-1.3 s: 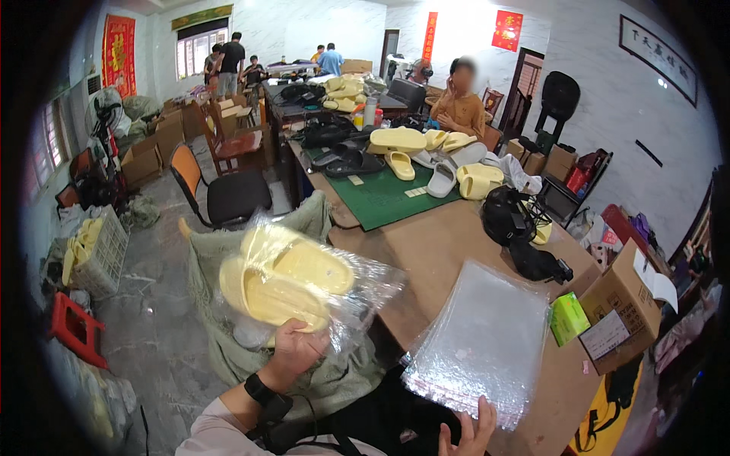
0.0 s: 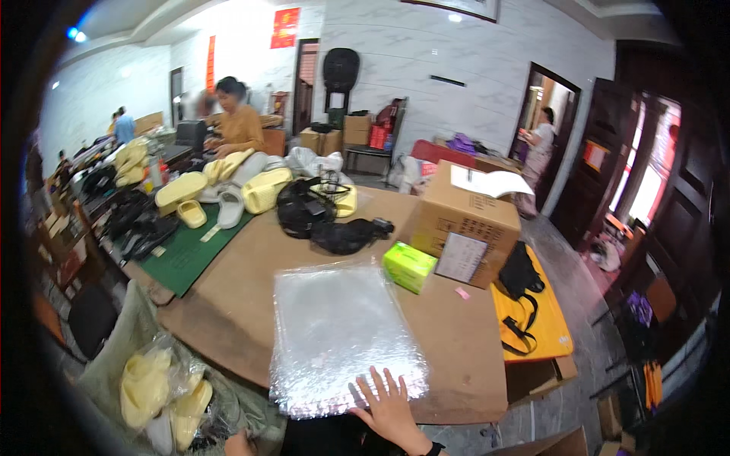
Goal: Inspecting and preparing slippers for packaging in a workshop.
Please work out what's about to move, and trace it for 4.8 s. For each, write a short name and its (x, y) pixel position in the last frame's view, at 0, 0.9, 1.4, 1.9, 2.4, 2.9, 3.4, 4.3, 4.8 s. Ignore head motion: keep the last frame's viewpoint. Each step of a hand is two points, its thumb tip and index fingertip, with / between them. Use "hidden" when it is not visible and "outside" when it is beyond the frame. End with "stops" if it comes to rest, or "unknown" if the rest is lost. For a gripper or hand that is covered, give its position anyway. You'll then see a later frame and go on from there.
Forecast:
left hand: (254, 442)/(250, 434) (285, 427)/(284, 413) (292, 405)/(280, 384) (298, 394)/(286, 371) (220, 268)/(211, 241) (232, 264)/(221, 238) (228, 259)/(222, 256) (226, 256)/(219, 217) (233, 284)/(225, 257)
right hand: (352, 409)/(359, 381) (347, 412)/(353, 385) (352, 412)/(356, 389) (355, 414)/(360, 393) (365, 409)/(370, 385) stops

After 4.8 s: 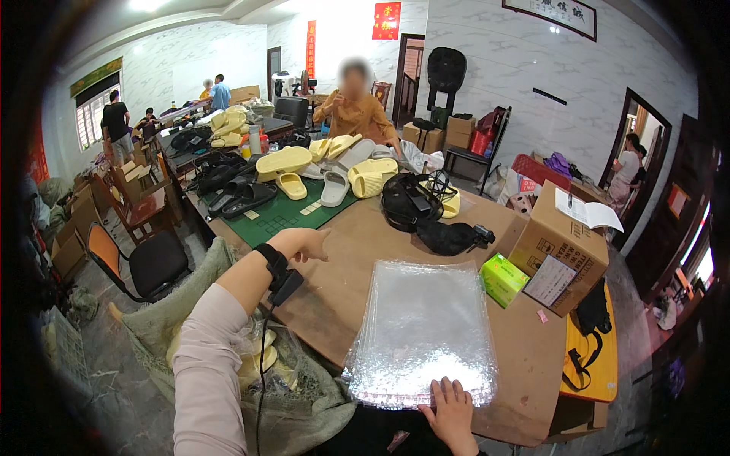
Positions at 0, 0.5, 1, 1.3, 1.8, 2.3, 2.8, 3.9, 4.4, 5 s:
gray slipper: (356, 153) (356, 153) (356, 153) (356, 153) (356, 153) (356, 153) (356, 153) (333, 205) (329, 223) (326, 239)
left hand: (327, 262)/(322, 235) (320, 248)/(322, 226) (316, 255)/(316, 234) unknown

